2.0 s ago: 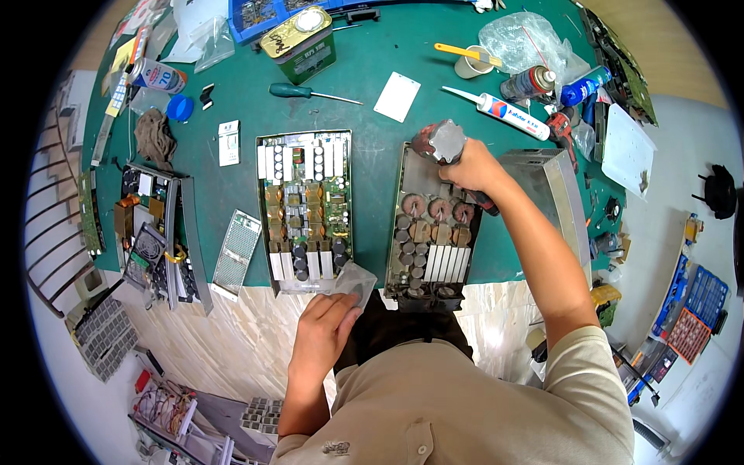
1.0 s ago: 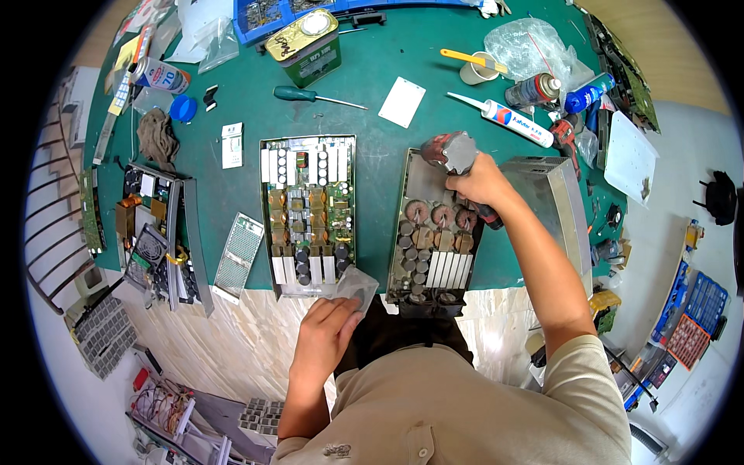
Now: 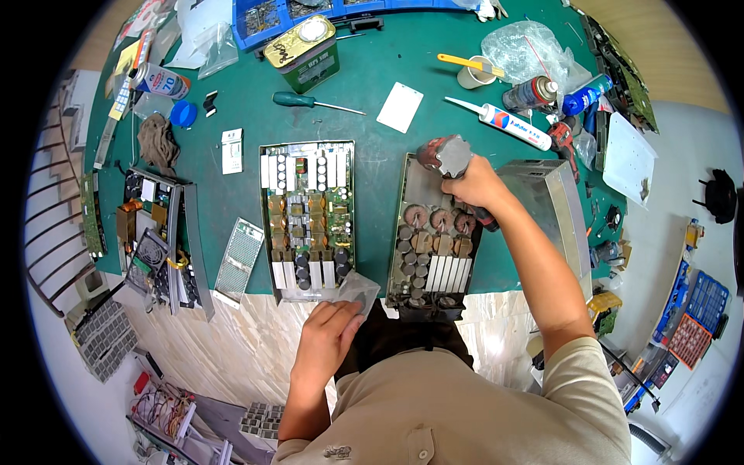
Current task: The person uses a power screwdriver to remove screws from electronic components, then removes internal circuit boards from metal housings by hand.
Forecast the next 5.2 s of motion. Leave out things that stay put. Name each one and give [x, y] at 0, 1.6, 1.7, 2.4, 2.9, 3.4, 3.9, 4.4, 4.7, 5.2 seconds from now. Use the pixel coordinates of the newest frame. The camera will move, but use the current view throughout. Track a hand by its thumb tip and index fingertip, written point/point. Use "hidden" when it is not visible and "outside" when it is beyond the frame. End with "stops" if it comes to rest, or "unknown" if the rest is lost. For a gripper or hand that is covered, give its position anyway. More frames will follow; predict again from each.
red cordless power screwdriver: [446, 158] [482, 177] [517, 223] [516, 392] [498, 372] [511, 353] [520, 292] [515, 271] [510, 270] [509, 269]
small clear plastic bag: [358, 294] [364, 290] [371, 278] [403, 296] [233, 246] [225, 196] stops
grey metal heat sink: [421, 183] [421, 183] [421, 183] [421, 183] [421, 183] [421, 183] [421, 183] [432, 177] [433, 178] [436, 183]
left hand: [360, 320]/[357, 307] [365, 315]/[360, 300] [375, 298]/[372, 275] [399, 320]/[398, 309] [226, 266]/[227, 252] [239, 252]/[237, 242] [394, 227]/[405, 196] [405, 198]/[424, 167] [408, 197]/[431, 164] [411, 199]/[441, 171]
right hand: [443, 187]/[446, 171] [471, 203]/[469, 185] [494, 247]/[489, 224] [489, 367]/[489, 347] [482, 347]/[483, 331] [495, 337]/[491, 324] [504, 285]/[496, 274] [493, 266]/[484, 266] [478, 274]/[479, 285] [479, 273]/[482, 282]

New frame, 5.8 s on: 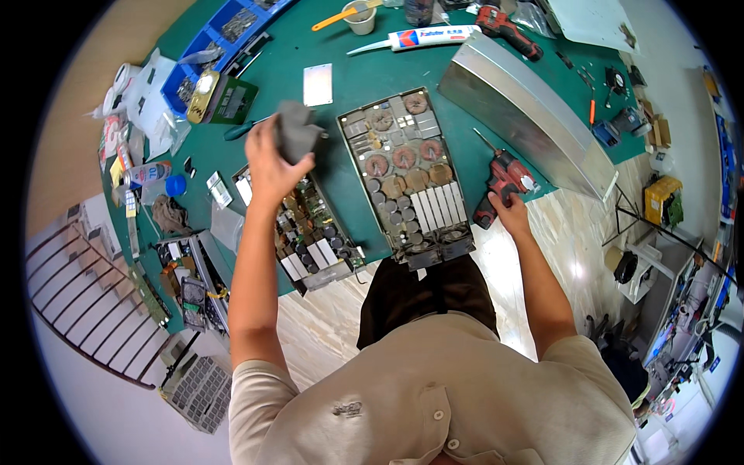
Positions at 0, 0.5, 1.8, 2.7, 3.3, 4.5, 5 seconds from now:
grey metal heat sink: [298, 130] [257, 252] [276, 209] stops
small black cooling fan: [456, 244] [456, 244] [456, 244] [451, 243] [449, 249] [457, 266] [470, 263]
left hand: [307, 155]/[277, 117] [257, 255]/[250, 240] [415, 272]/[410, 249] [414, 261]/[410, 243] [417, 275]/[406, 262] [422, 269]/[412, 257] [416, 268]/[405, 253]
right hand: [490, 194]/[502, 201] [499, 187]/[507, 199] [470, 252]/[471, 227] [461, 241]/[450, 223] [460, 243]/[455, 229] [470, 249]/[469, 242] [472, 252]/[472, 238]

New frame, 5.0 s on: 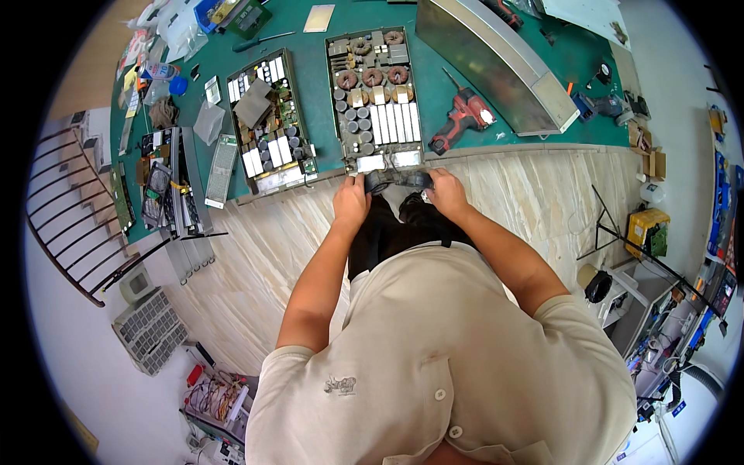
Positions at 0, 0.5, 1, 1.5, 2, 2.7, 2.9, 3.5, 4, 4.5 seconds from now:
small clear plastic bag: [209, 122] [209, 122] [209, 122] [209, 122] [209, 122] [209, 122] [209, 122] [184, 107] [185, 79] [196, 58]
grey metal heat sink: [253, 102] [253, 102] [253, 102] [261, 102] [253, 94] [212, 57] stops
small black cooling fan: [417, 180] [414, 177] [408, 176] [395, 172] stops
left hand: [368, 194]/[361, 176] [368, 206]/[357, 183] [306, 197]/[289, 182] [272, 128]/[250, 93] [253, 106]/[257, 98] [222, 62]/[206, 68] [232, 102]/[220, 91] [169, 106]/[175, 106] [167, 78]/[176, 78] [205, 117]/[210, 113]
right hand: [429, 190]/[429, 175] [427, 184]/[427, 166] [427, 184]/[433, 169] [428, 231]/[438, 225] [411, 241]/[416, 239] [406, 274]/[409, 273] [404, 272]/[405, 272] [404, 266]/[411, 260] [394, 278]/[395, 278] [397, 271]/[398, 272]

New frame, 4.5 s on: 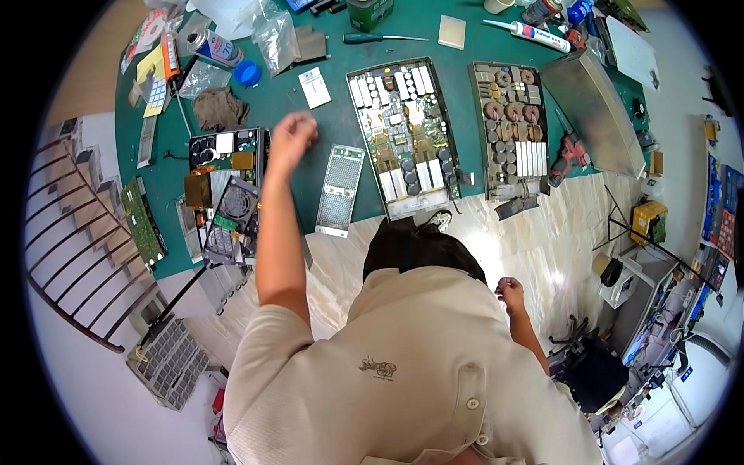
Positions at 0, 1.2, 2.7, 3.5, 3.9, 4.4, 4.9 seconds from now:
left hand: [312, 120]/[310, 115] [398, 204]/[395, 199] [398, 213]/[389, 191] [391, 193]/[390, 160] [392, 200]/[390, 156] [389, 207]/[387, 166] [389, 215]/[389, 177]
right hand: [500, 280]/[499, 281] [492, 244]/[490, 245] [435, 188]/[432, 171] [439, 180]/[421, 150] [444, 183]/[422, 148] [438, 196]/[422, 162] [445, 206]/[426, 171]

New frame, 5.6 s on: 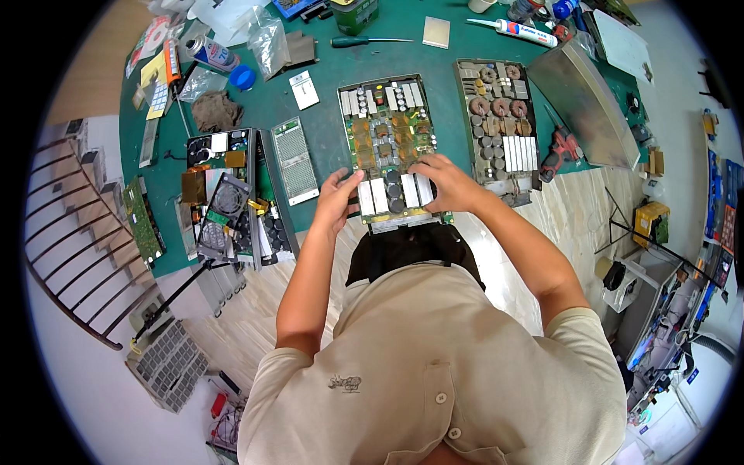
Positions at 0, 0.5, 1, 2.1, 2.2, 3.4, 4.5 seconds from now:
green circuit board with silver heat sinks: [388, 144] [388, 142] [385, 157] [569, 206] [575, 216] [610, 345] [428, 172]
left hand: [364, 175]/[349, 169] [374, 174]/[367, 164] [372, 202]/[359, 184] [497, 284]/[522, 254] [504, 294]/[538, 269] [559, 382]/[595, 378] [398, 187]/[361, 168]
right hand: [430, 207]/[412, 171] [430, 207]/[410, 169] [429, 229]/[417, 176] [531, 209]/[518, 172] [540, 213]/[525, 174] [608, 314]/[616, 301] [443, 203]/[439, 193]

